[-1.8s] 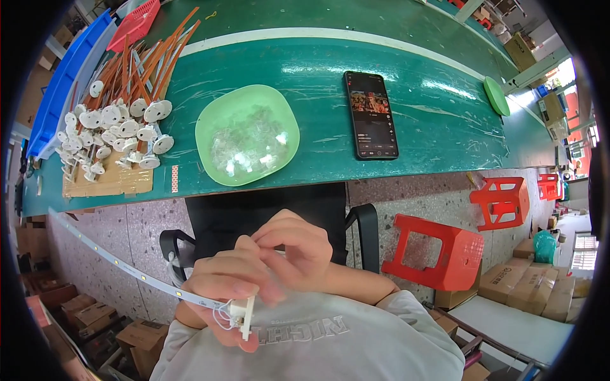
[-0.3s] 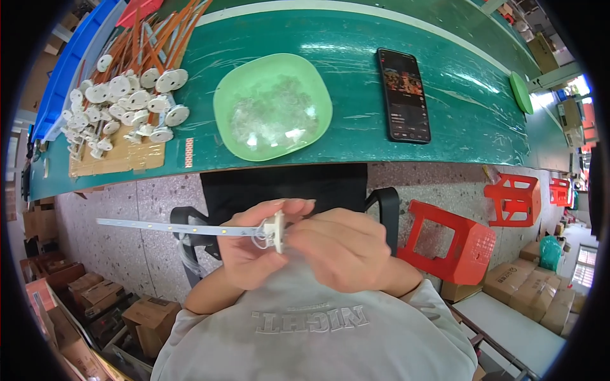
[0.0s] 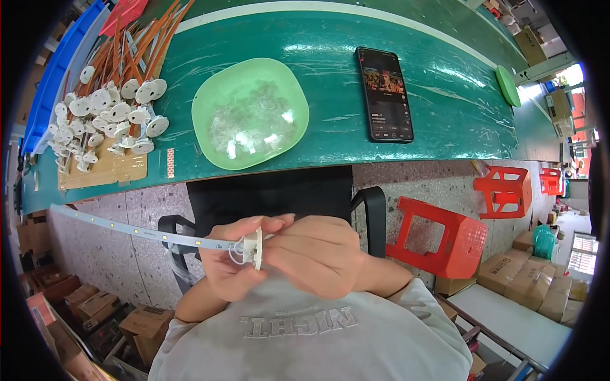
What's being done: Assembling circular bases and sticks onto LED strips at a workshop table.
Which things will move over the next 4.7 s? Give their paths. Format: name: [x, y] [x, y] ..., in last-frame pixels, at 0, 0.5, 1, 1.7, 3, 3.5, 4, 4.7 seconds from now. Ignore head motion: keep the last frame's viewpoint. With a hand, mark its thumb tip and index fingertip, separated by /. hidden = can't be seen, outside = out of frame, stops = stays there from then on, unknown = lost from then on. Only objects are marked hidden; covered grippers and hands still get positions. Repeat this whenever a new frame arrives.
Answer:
LED strip with white round base: [167, 237] [178, 217] [173, 225] [162, 261] [166, 174] [232, 151] [243, 141] [237, 121]
left hand: [262, 284]/[254, 215] [261, 284]/[277, 231] [264, 288]/[274, 237] [270, 288]/[256, 236] [278, 240]/[271, 202] [282, 236]/[274, 210] [282, 244]/[276, 218] [274, 248]/[272, 225]
right hand: [282, 262]/[275, 244] [280, 264]/[279, 255] [279, 261]/[271, 260] [275, 258]/[271, 260] [283, 232]/[277, 226] [287, 219]/[282, 211] [293, 227]/[280, 220] [285, 228]/[281, 215]

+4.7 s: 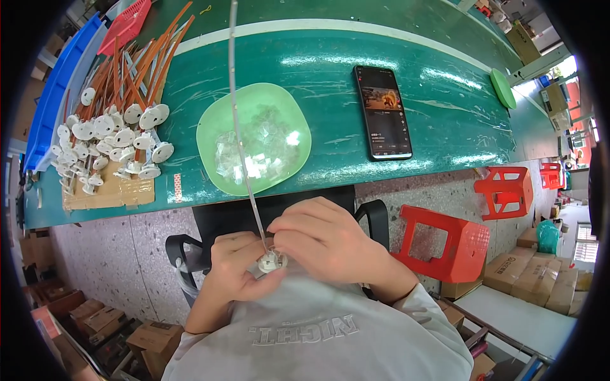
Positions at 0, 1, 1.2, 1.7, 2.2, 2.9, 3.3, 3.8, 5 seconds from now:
LED strip with white round base: [240, 148] [343, 150] [337, 161] [334, 163] [358, 165] [383, 169] [375, 173] [388, 172] [346, 153]
left hand: [282, 268]/[279, 246] [289, 258]/[295, 251] [294, 266]/[297, 259] [295, 261]/[294, 260] [227, 282]/[226, 283] [296, 278]/[297, 262] [291, 275]/[295, 270] [156, 244]/[149, 236] [283, 273]/[291, 265]
right hand: [291, 249]/[287, 238] [303, 181]/[308, 207] [298, 193]/[307, 218] [295, 206]/[310, 226] [311, 198]/[323, 221] [322, 203]/[326, 226] [316, 208]/[322, 230] [332, 202]/[333, 224] [292, 203]/[300, 223]

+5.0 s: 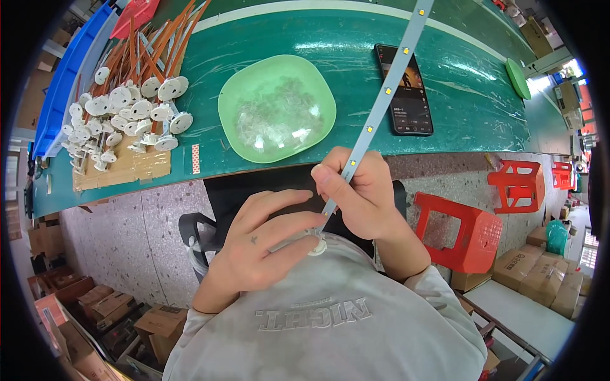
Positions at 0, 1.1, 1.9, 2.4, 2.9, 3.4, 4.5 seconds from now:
LED strip with white round base: [374, 122] [390, 90] [395, 87] [394, 82] [397, 80] [385, 86] [451, 129]
left hand: [304, 246]/[314, 236] outside outside [227, 186]/[196, 151] [178, 71]/[154, 61] [180, 69]/[159, 30] [270, 184]/[253, 108]
right hand: [319, 169]/[326, 191] [347, 112]/[349, 135] [347, 113]/[350, 137] [342, 117]/[345, 137] [342, 120]/[349, 143] [338, 117]/[345, 139] [410, 133]/[402, 157]

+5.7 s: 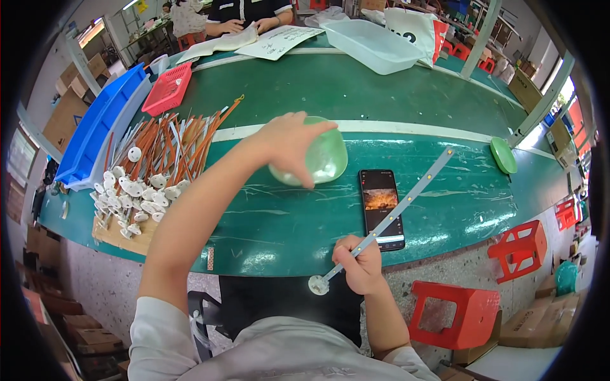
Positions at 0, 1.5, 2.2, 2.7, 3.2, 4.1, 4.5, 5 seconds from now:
LED strip with white round base: [393, 216] [378, 208] [369, 202] [296, 138] [303, 165] [341, 176] [330, 175] [328, 178]
green bowl of clear plastic pieces: [310, 152] [281, 202] stops
small bunch of LED strips with bases: [195, 152] [172, 140] [143, 121] [273, 168] [284, 188] [326, 197] [315, 201] [312, 203]
bunch of LED strips with bases: [176, 157] [176, 157] [176, 157] [176, 157] [176, 157] [185, 154] [178, 154] [158, 139]
left hand: [304, 183]/[335, 124] [190, 143]/[187, 146] [188, 114]/[191, 114] [294, 183]/[287, 176] [205, 164]/[185, 160] [193, 162]/[186, 154] [186, 156]/[180, 148] [167, 151]/[161, 140]
right hand: [339, 248]/[340, 261] [347, 227]/[348, 245] [347, 212]/[342, 231] [258, 167]/[281, 152] [278, 161]/[284, 161] [316, 183]/[319, 186] [302, 187]/[307, 187] [297, 190]/[304, 190]

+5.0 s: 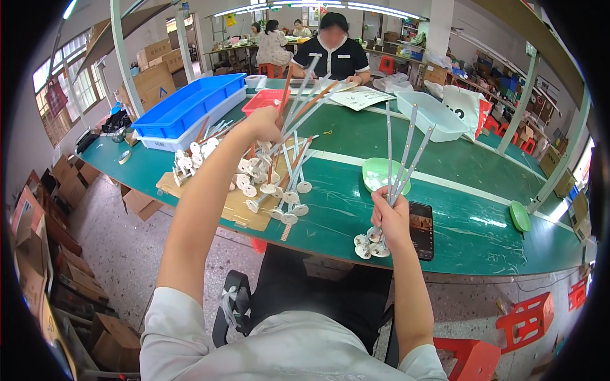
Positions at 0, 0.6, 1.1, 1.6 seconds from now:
small bunch of LED strips with bases: [391, 194] [393, 194] [381, 183] [382, 184]
bunch of LED strips with bases: [276, 131] [334, 159] [368, 186] [372, 181]
left hand: [280, 143]/[276, 134] [337, 177]/[338, 166] [361, 215]/[366, 201] [375, 213]/[376, 182]
right hand: [376, 193]/[379, 196] [363, 197]/[381, 184] [354, 185]/[375, 175] [361, 172]/[384, 145]

